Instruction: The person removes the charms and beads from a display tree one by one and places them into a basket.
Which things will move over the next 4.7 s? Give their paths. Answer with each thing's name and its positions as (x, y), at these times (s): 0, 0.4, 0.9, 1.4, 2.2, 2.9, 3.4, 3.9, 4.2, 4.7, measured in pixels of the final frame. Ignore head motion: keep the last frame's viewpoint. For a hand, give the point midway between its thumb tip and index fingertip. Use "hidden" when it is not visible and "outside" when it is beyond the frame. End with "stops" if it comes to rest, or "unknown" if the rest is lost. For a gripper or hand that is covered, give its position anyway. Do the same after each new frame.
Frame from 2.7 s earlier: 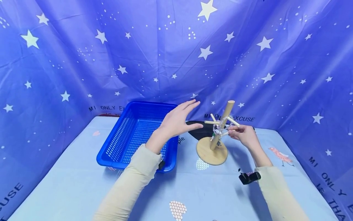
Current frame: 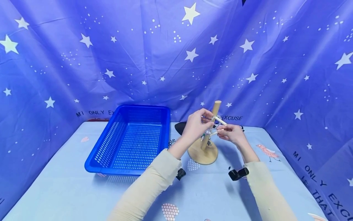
clear bluish bead bracelet: (211, 126) (212, 127) (213, 128) (219, 128) (224, 130) (212, 123) (204, 119) (194, 114) (187, 110) (177, 105)
left hand: (217, 119) (217, 119) (219, 119) (221, 122) (225, 124) (213, 115) (204, 110) (194, 105) (188, 100) (177, 97)

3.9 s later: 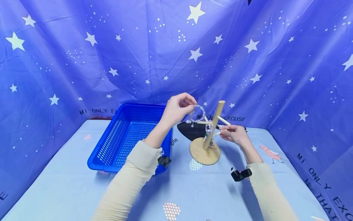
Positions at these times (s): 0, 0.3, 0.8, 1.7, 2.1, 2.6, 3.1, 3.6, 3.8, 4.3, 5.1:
clear bluish bead bracelet: (197, 114) (191, 108) (180, 104) (167, 107) (163, 111) (160, 120) (156, 126) stops
left hand: (197, 105) (191, 99) (181, 96) (165, 100) (161, 106) (159, 116) (156, 121) (157, 115) (158, 112) (165, 105) (185, 102)

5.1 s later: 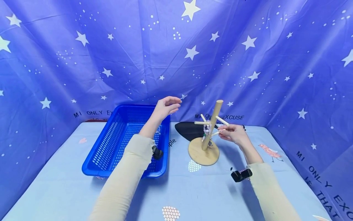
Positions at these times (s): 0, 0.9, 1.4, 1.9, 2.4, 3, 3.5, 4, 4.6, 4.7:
pale purple bead bracelet: (207, 130) (207, 130) (207, 130) (207, 130) (208, 131) (206, 130) (203, 129) (200, 128) (197, 127) (196, 127)
left hand: (182, 102) (201, 111) (207, 117) (207, 123) (208, 124) (206, 121) (205, 120) (201, 120) (198, 120) (198, 120)

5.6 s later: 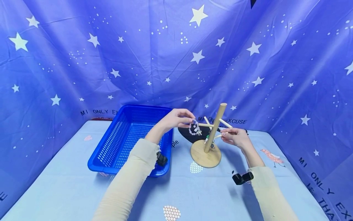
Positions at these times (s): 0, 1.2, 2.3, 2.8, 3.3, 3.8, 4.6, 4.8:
pale purple bead bracelet: (194, 128) (183, 123) (167, 117) (161, 119) (155, 124) (151, 130) (148, 133) (147, 133)
left hand: (196, 120) (183, 115) (165, 111) (160, 114) (156, 118) (154, 125) (147, 127) (147, 124)

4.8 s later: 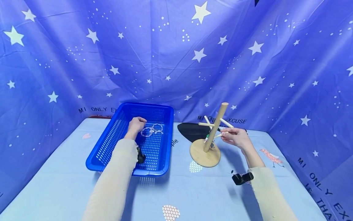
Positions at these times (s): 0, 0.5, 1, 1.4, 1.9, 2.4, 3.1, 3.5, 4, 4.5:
left hand: (146, 122) (151, 117) (155, 111) (159, 105) (169, 101) (181, 106) (186, 113) (191, 116) (200, 123) (203, 129)
right hand: (225, 133) (224, 132) (225, 133) (225, 133) (234, 117) (225, 107) (226, 107) (227, 108) (229, 115) (241, 120)

